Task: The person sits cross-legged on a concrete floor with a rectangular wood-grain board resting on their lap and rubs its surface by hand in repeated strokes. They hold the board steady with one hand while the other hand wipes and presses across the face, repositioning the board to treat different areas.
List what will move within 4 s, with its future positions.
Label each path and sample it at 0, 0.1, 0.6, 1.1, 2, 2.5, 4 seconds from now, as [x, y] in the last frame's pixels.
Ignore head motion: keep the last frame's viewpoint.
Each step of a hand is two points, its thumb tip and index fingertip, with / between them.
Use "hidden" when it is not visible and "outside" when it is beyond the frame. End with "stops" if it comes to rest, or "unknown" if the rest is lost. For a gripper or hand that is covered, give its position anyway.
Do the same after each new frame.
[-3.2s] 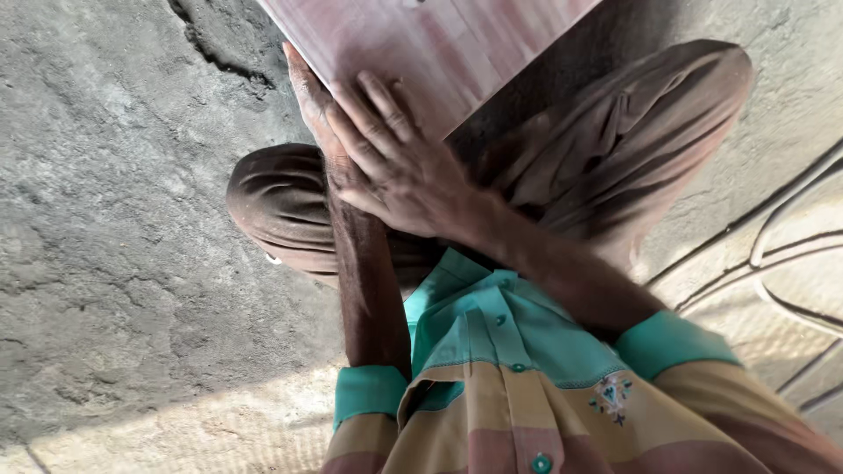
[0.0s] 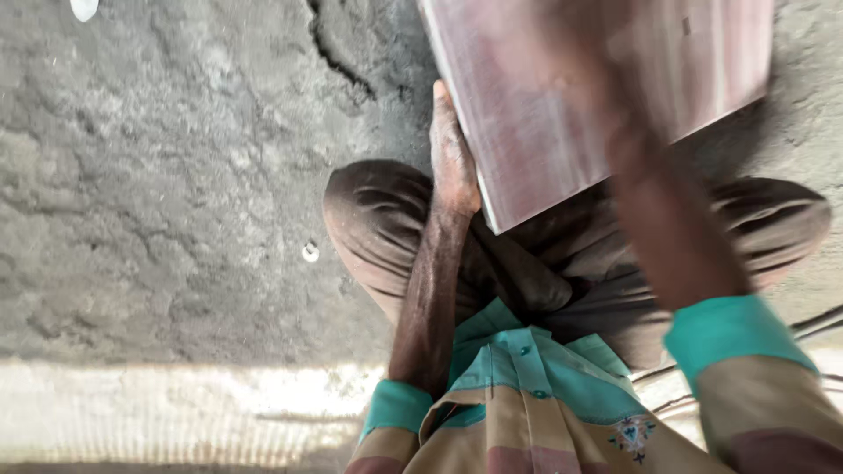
left hand: [433, 96]/[471, 82] [433, 96]/[473, 82] [433, 97]/[477, 77] [445, 82]/[477, 65] [478, 69]/[500, 32] [462, 71]/[500, 53] [444, 78]/[481, 51]
right hand: [504, 33]/outside [467, 71]/[476, 4] [444, 83]/[455, 12] [438, 103]/[438, 30] [475, 169]/[478, 88] [471, 174]/[475, 104] [518, 141]/[544, 71]

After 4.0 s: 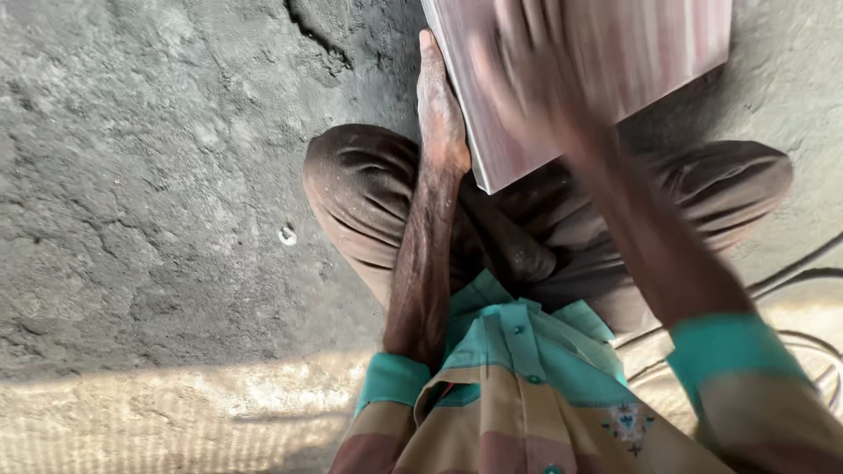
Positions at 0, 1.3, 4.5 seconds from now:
pink wood-grain board: [593, 46] [562, 70] [526, 42]
left hand: [422, 50]/[457, 26] [408, 63]/[444, 40] [374, 110]/[356, 57]
right hand: [500, 111]/[524, 38] [537, 110]/[560, 55] [571, 25]/outside

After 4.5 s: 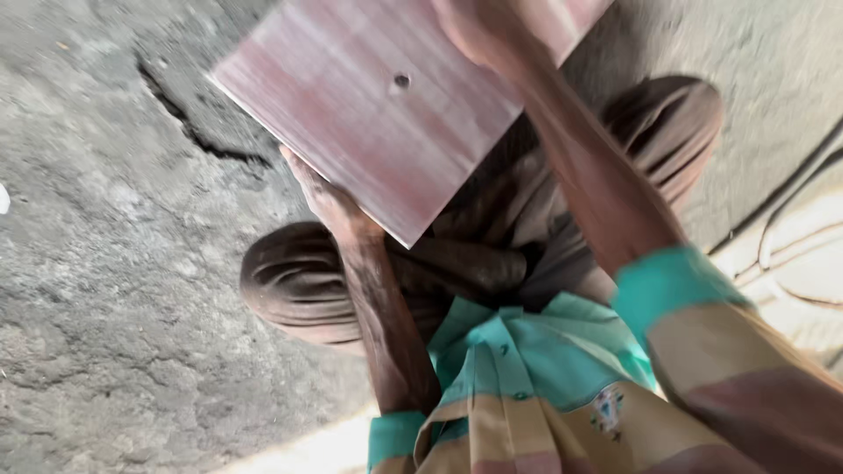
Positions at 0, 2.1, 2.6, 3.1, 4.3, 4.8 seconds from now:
pink wood-grain board: [421, 59] [419, 49] [419, 50] [418, 53] [404, 66] [405, 67]
left hand: [304, 189]/[277, 144] [305, 189]/[273, 145] [365, 209]/[294, 176] [317, 199]/[277, 146] [310, 187]/[273, 143] [313, 201]/[276, 154]

